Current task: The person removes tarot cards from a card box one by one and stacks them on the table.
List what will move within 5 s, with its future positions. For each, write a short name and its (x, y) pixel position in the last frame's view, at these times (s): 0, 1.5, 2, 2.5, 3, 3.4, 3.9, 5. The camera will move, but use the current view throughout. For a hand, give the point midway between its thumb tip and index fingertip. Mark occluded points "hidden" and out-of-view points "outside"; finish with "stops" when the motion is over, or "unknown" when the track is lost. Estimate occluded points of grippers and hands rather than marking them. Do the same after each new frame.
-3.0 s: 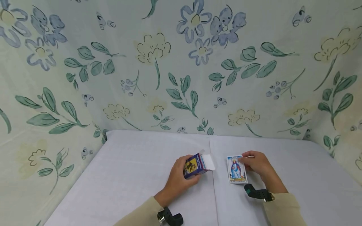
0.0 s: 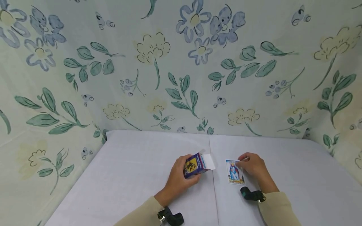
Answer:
right hand: (243, 163) (242, 155) (237, 150) (228, 150) (221, 153) (215, 156) (211, 160) (209, 163)

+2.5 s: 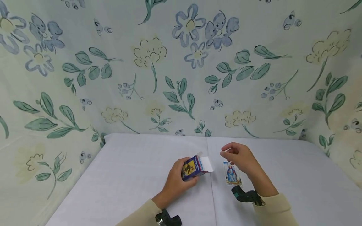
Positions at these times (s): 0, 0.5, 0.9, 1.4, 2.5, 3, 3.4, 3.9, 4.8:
right hand: (225, 151) (218, 154) (212, 158) (208, 162) (206, 165) (206, 165) (207, 165) (210, 162) (214, 160)

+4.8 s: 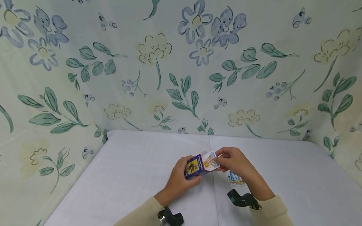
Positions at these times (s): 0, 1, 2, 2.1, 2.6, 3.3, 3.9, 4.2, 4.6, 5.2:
tarot card with an orange figure carrying wands: (210, 161) (214, 160) (222, 155) (223, 155) (229, 156) (235, 157) (237, 157) (237, 159) (240, 160) (240, 163)
right hand: (217, 159) (226, 154) (237, 146) (237, 146) (242, 143) (243, 142) (244, 146) (243, 148) (245, 148) (245, 154)

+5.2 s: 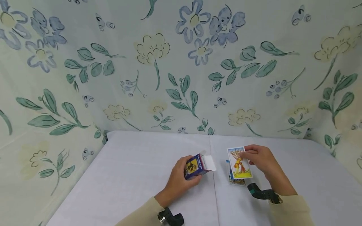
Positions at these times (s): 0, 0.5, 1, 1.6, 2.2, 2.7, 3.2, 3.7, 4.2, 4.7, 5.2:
tarot card with an orange figure carrying wands: (240, 163) (239, 165) (237, 167) (238, 170) (237, 171) stops
right hand: (246, 153) (245, 155) (244, 159) (243, 162) (243, 163) (242, 161) (243, 163) stops

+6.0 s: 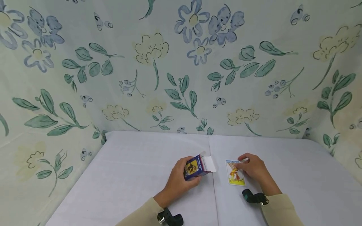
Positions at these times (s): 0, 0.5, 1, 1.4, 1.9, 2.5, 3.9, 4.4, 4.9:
right hand: (242, 164) (240, 159) (232, 153) (227, 153) (221, 155) (212, 158) (210, 166) (212, 163) (216, 160)

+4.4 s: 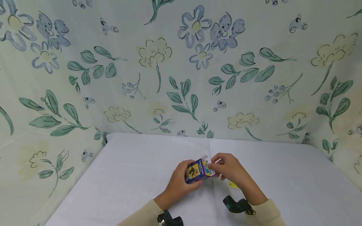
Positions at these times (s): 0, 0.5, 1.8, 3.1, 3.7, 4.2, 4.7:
colorful tarot card with yellow coins: (208, 166) (210, 167) (215, 163) (220, 159) (224, 156) (228, 154) (233, 155)
right hand: (212, 166) (216, 163) (227, 156) (235, 149) (240, 148) (242, 147) (246, 147)

